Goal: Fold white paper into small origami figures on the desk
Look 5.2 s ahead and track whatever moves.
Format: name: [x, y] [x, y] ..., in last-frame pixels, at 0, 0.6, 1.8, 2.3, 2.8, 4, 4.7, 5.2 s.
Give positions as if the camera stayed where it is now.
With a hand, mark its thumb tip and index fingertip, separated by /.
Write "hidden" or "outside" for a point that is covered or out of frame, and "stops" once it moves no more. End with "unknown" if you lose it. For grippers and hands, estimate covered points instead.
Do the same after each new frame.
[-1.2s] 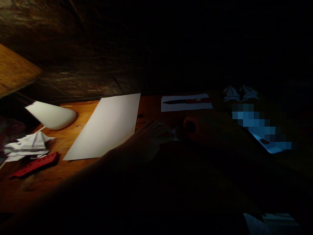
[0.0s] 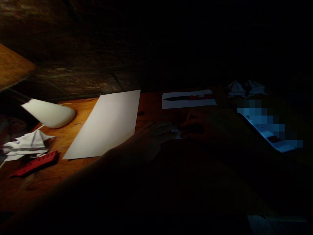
left hand: [155, 142]/[179, 135] [173, 138]/[180, 136] [175, 136]/[173, 138] [174, 136]/[170, 139] [173, 136]/[169, 140] [174, 139]/[167, 141] [171, 138]/[169, 139] [171, 140]/[173, 140]
right hand: [183, 135]/[179, 127] [184, 136]/[182, 132] [183, 138]/[180, 138] [180, 137]/[177, 141] [181, 136]/[182, 140] [180, 136]/[180, 139] [179, 140]/[178, 139] [185, 137]/[186, 139]

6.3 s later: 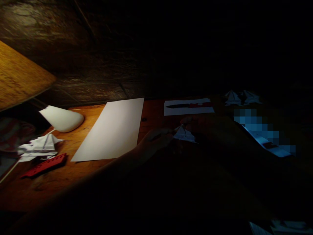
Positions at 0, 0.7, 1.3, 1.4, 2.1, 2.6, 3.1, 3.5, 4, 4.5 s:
small white origami figure: [184, 134] [181, 137] [182, 139] [182, 139] [182, 141] [189, 140] [188, 141] [180, 138] [179, 138] [176, 137]
left hand: [174, 136]/[178, 142] [176, 136]/[177, 136] [176, 137]/[175, 138] [176, 137]/[175, 140] [176, 142]/[176, 135] [171, 143]/[178, 140] [173, 148]/[184, 145] [168, 143]/[179, 142] [174, 142]/[179, 139] [171, 140]/[176, 139]
right hand: [183, 127]/[181, 123] [180, 135]/[180, 129] [182, 134]/[181, 128] [182, 134]/[182, 128] [183, 133]/[182, 131] [195, 119]/[191, 120] [188, 130]/[189, 128] [187, 140]/[180, 131] [186, 133]/[178, 125] [181, 140]/[181, 138]

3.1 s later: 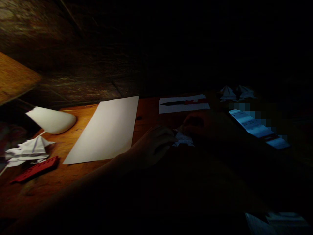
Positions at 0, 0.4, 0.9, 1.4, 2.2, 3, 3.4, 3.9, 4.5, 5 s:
small white origami figure: [183, 138] [175, 136] [174, 136] [170, 135] [172, 137] [174, 140] [171, 142] [172, 145] [169, 152] [168, 152]
left hand: [168, 146]/[180, 142] [163, 141]/[174, 140] [169, 140]/[174, 137] [166, 139]/[171, 137] [165, 137]/[169, 138] [167, 145]/[169, 147] [169, 144]/[169, 146] [166, 145]/[172, 145] [156, 158]/[176, 136] [151, 132]/[157, 125]
right hand: [183, 128]/[184, 126] [183, 138]/[175, 129] [181, 130]/[173, 123] [176, 138]/[176, 136] [178, 139]/[178, 138] [174, 137]/[176, 135] [174, 140]/[177, 139] [173, 141]/[169, 131] [188, 130]/[183, 133] [173, 148]/[170, 139]

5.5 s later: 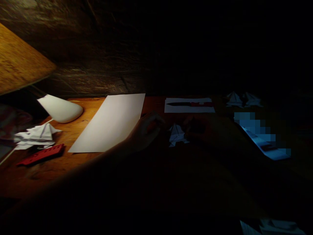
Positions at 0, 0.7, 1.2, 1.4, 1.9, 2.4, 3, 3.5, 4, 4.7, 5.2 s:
left hand: [158, 128]/[164, 124] [169, 140]/[169, 139] [169, 137]/[172, 133] [168, 137]/[173, 131] [168, 138]/[170, 133] [170, 139]/[170, 138] [173, 139]/[171, 137] [172, 137]/[169, 138] [174, 136]/[172, 139] [172, 137]/[172, 139] [168, 132]/[170, 133]
right hand: [184, 135]/[184, 126] [186, 132]/[184, 133] [182, 138]/[181, 132] [182, 138]/[179, 133] [183, 137]/[180, 133] [183, 135]/[182, 136] [181, 137]/[183, 136] [180, 137]/[183, 137] [178, 138]/[177, 138] unknown

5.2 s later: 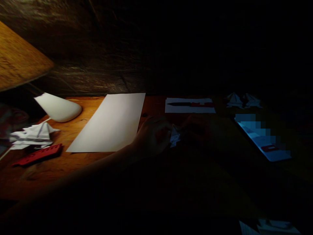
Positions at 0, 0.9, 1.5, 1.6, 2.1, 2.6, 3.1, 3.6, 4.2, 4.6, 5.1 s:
small white origami figure: [175, 136] [178, 135] [182, 136] [185, 136] [182, 137] [178, 141] [177, 139] [177, 135] [180, 132] [189, 128] hidden
left hand: [169, 132]/[171, 133] [164, 130]/[172, 127] [165, 133]/[172, 127] [165, 133]/[172, 129] [170, 134]/[173, 126] [170, 136]/[172, 130] [168, 132]/[171, 124] [163, 128]/[165, 123] [161, 128]/[164, 125] [162, 130]/[165, 131] [162, 130]/[165, 131]
right hand: [185, 132]/[182, 130] [187, 129]/[185, 129] [188, 130]/[183, 132] [189, 130]/[185, 132] [189, 130]/[189, 131] [184, 136]/[185, 133] [184, 138]/[186, 136] [186, 134]/[184, 134] [191, 132]/[187, 131] [200, 124]/[197, 124] unknown

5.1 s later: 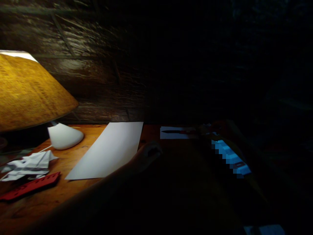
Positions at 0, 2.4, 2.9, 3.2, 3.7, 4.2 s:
left hand: [159, 154]/[161, 155] [158, 154]/[161, 156] [161, 157]/[163, 157] [161, 157]/[162, 158] [142, 138]/[141, 131] [135, 141]/[133, 133]

